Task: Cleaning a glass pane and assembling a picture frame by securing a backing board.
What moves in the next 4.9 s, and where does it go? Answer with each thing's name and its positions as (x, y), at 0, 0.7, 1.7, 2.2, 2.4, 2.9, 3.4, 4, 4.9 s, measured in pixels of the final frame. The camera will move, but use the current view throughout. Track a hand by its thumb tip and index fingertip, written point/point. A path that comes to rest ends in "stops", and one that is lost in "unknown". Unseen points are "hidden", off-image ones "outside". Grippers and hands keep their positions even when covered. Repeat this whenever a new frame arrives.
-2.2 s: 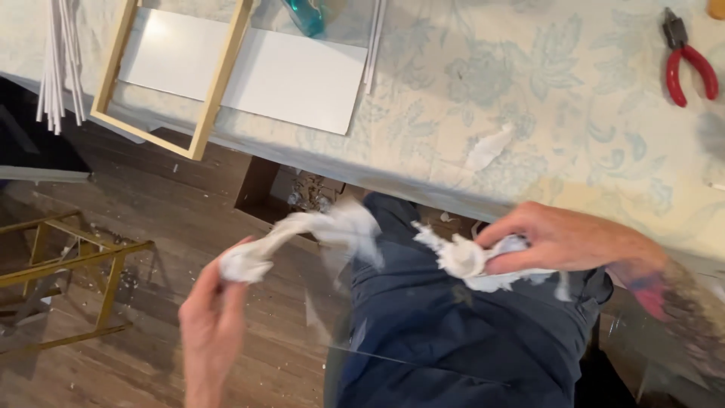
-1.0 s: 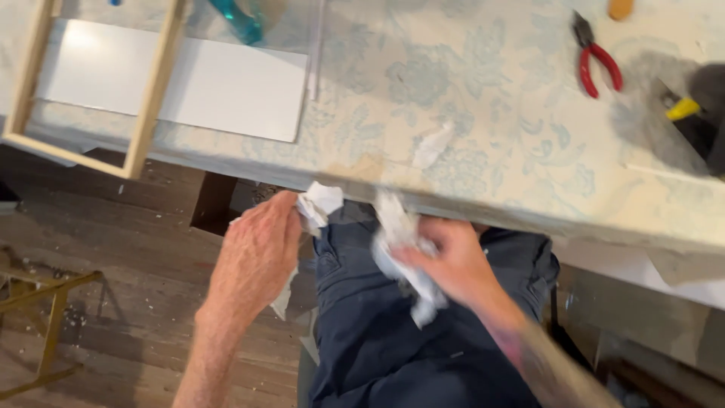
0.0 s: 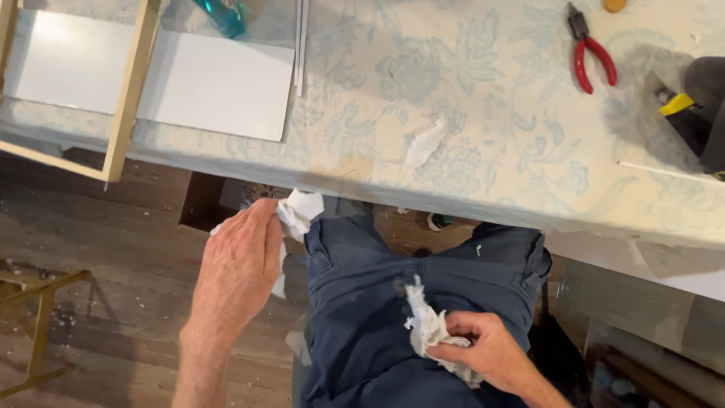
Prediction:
clear glass pane: (374, 272) (370, 262) (376, 262) (380, 256) (379, 260) (379, 260) (374, 259) (372, 278) (326, 280)
long twisted white paper towel: (294, 218) (300, 212) (310, 199) (313, 194) (314, 199) (304, 204) (288, 217) (297, 222) (211, 266)
crumpled white paper towel wad: (436, 334) (431, 329) (381, 272) (408, 269) (411, 251) (495, 284) (419, 316) (398, 346) (443, 313)
left hand: (273, 219)/(275, 237) (274, 216)/(273, 234) (283, 204)/(280, 221) (292, 204)/(287, 217) (289, 202)/(285, 220) (282, 204)/(278, 222) (269, 216)/(279, 221) (271, 223)/(278, 229) (225, 252)/(180, 266)
right hand: (425, 343)/(448, 343) (417, 339)/(452, 336) (376, 309)/(350, 302) (402, 327)/(401, 326) (393, 314)/(379, 295) (486, 308)/(464, 302) (426, 313)/(428, 317) (417, 330)/(414, 328) (451, 310)/(435, 300)

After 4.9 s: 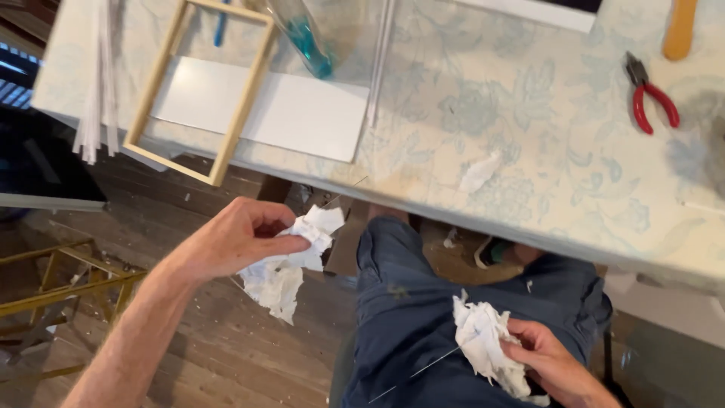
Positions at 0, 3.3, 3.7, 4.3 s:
clear glass pane: (379, 289) outside outside (159, 6)
long twisted white paper towel: (292, 255) hidden (77, 294) (147, 256)
crumpled white paper towel wad: (489, 343) outside (86, 192) (164, 106)

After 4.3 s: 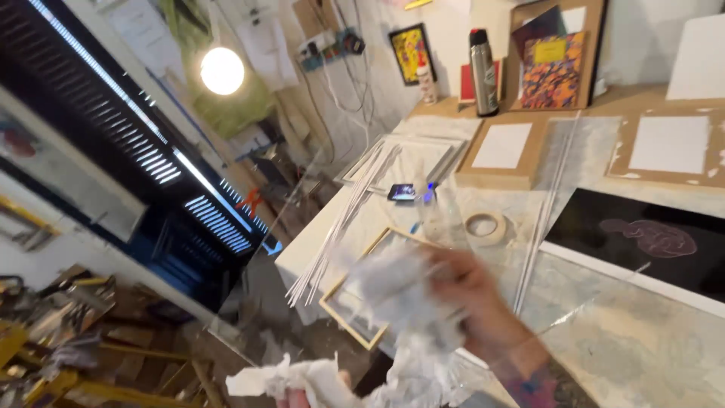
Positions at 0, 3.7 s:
clear glass pane: (408, 249) (445, 277)
crumpled white paper towel wad: (402, 297) (438, 356)
right hand: (429, 291)/(429, 262) (463, 336)/(441, 315)

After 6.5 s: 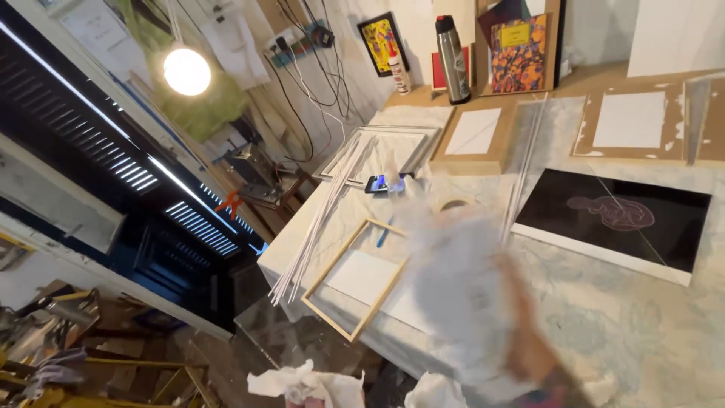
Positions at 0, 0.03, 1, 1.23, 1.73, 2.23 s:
clear glass pane: (459, 272) (458, 270) (439, 245) (449, 236) (445, 276) (443, 281)
long twisted white paper towel: hidden hidden (339, 387) (350, 387) outside outside
crumpled white paper towel wad: (462, 289) (432, 299) (407, 314) (549, 225) (462, 242) (424, 229)
right hand: (428, 251)/(437, 271) (422, 257)/(429, 278) (412, 295)/(395, 278) (553, 242)/(524, 217) (482, 221)/(466, 199) (444, 214)/(431, 195)

